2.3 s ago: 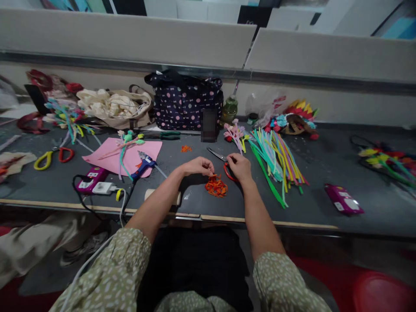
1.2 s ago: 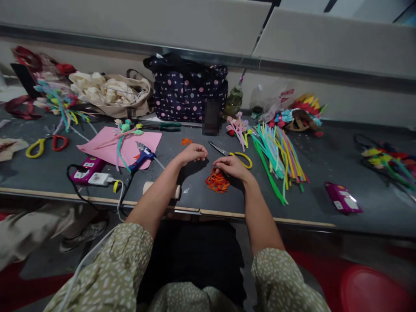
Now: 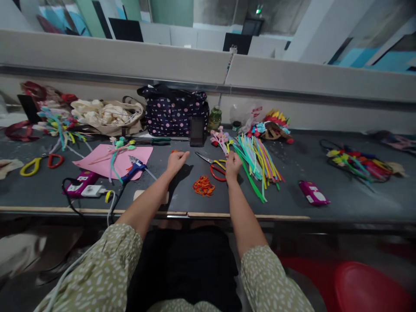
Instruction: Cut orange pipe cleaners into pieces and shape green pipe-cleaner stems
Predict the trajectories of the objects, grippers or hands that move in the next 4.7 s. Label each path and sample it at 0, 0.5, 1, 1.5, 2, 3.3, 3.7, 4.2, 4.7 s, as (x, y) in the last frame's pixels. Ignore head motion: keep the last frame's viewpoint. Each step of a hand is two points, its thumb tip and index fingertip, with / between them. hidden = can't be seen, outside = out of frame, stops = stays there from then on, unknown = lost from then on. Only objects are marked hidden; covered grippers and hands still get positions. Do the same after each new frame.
green pipe cleaner: (250, 178) (250, 178) (246, 171) (250, 181) (214, 271) outside hidden hidden hidden
left hand: (188, 153)/(182, 162) (176, 146)/(178, 152) (180, 145)/(182, 148) (168, 131)/(169, 133) (202, 246)/(207, 232) (146, 240)/(157, 222) (167, 286)/(174, 266) outside/(187, 305) (147, 288)/(159, 263)
right hand: (228, 152)/(222, 155) (252, 160)/(250, 158) (245, 165)/(246, 166) (258, 162)/(257, 164) (226, 255)/(224, 251) (208, 311)/(207, 300) (202, 307)/(200, 260) (257, 286)/(235, 247) (175, 297)/(171, 284)

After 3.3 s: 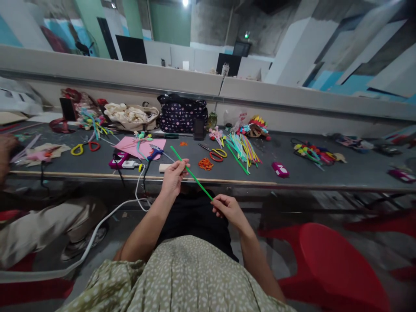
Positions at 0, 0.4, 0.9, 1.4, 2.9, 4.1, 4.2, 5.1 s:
green pipe cleaner: (194, 177) (191, 187) (208, 187) (186, 158) (188, 231) (188, 197) (188, 198) (188, 207)
left hand: (186, 162)/(187, 161) (199, 172)/(199, 173) (205, 182)/(206, 184) (194, 166)/(195, 166) (200, 195)/(199, 197) (194, 184)/(196, 183) (193, 184)/(195, 182) (197, 191)/(198, 190)
right hand: (214, 200)/(212, 202) (213, 176)/(211, 169) (231, 155)/(225, 157) (200, 187)/(196, 186) (213, 181)/(208, 181) (194, 196)/(193, 188) (195, 197)/(192, 193) (196, 202)/(189, 199)

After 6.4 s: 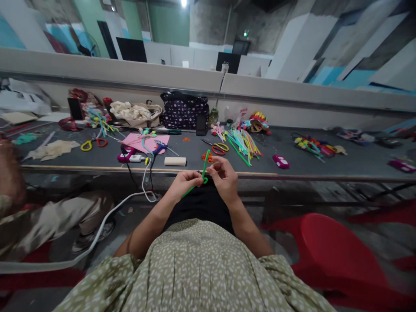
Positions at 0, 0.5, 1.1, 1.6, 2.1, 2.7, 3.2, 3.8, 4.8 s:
green pipe cleaner: (203, 178) (202, 181) (202, 184) (199, 181) (201, 180) (200, 166) (202, 166) (194, 172) (204, 180)
left hand: (204, 180)/(203, 181) (203, 183)/(200, 183) (203, 184)/(201, 186) (200, 181)/(198, 185) (203, 181)/(202, 183) (203, 174)/(200, 174) (202, 171)/(201, 174) (191, 164)/(190, 165) (204, 181)/(202, 181)
right hand: (210, 170)/(208, 161) (213, 168)/(206, 165) (212, 168)/(210, 163) (211, 179)/(202, 174) (208, 176)/(200, 171) (205, 175)/(201, 171) (204, 173)/(203, 164) (198, 187)/(196, 179) (210, 177)/(211, 181)

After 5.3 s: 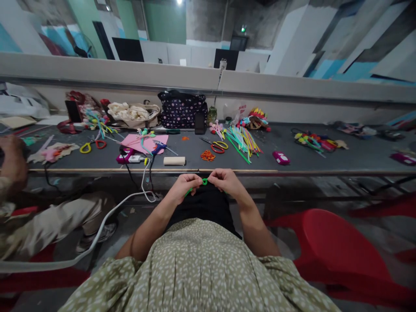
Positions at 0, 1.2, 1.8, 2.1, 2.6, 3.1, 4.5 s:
green pipe cleaner: (203, 181) (212, 185) (215, 181) (216, 179) (207, 183) (204, 182) (201, 175)
left hand: (203, 181)/(201, 183) (210, 184)/(207, 187) (212, 184)/(209, 187) (213, 187)/(211, 190) (207, 179)/(210, 185) (206, 180)/(205, 185) (201, 176)/(203, 178)
right hand: (208, 178)/(210, 182) (209, 185)/(209, 183) (211, 181)/(210, 181) (212, 180)/(211, 185) (209, 176)/(207, 179) (207, 175)/(205, 178) (217, 168)/(213, 169)

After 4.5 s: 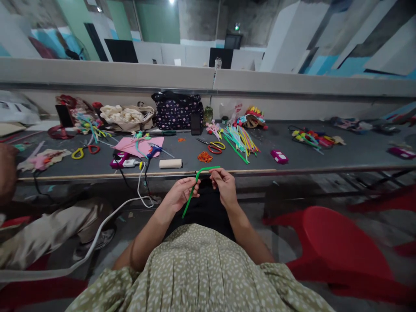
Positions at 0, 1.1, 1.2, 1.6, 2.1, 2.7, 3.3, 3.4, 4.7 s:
green pipe cleaner: (197, 179) (209, 182) (209, 183) (209, 186) (198, 188) (197, 187) (202, 188) (201, 189) (194, 198)
left hand: (197, 181)/(199, 182) (203, 189)/(202, 194) (204, 189)/(204, 194) (203, 191)/(203, 196) (201, 187)/(201, 192) (199, 185)/(199, 188) (197, 190)/(198, 193) (198, 190)/(198, 193) (200, 187)/(201, 192)
right hand: (213, 172)/(209, 172) (204, 185)/(203, 188) (204, 186)/(204, 189) (204, 188)/(203, 191) (203, 182)/(200, 183) (202, 181)/(200, 183) (201, 183)/(200, 189) stops

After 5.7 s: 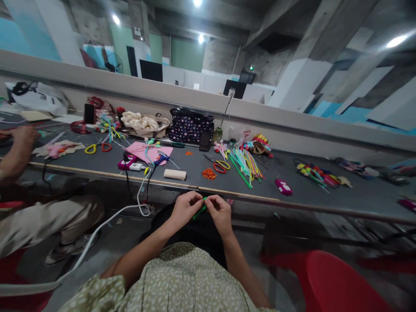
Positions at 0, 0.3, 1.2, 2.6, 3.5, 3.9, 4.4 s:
green pipe cleaner: (202, 206) (196, 213) (195, 214) (192, 217) stops

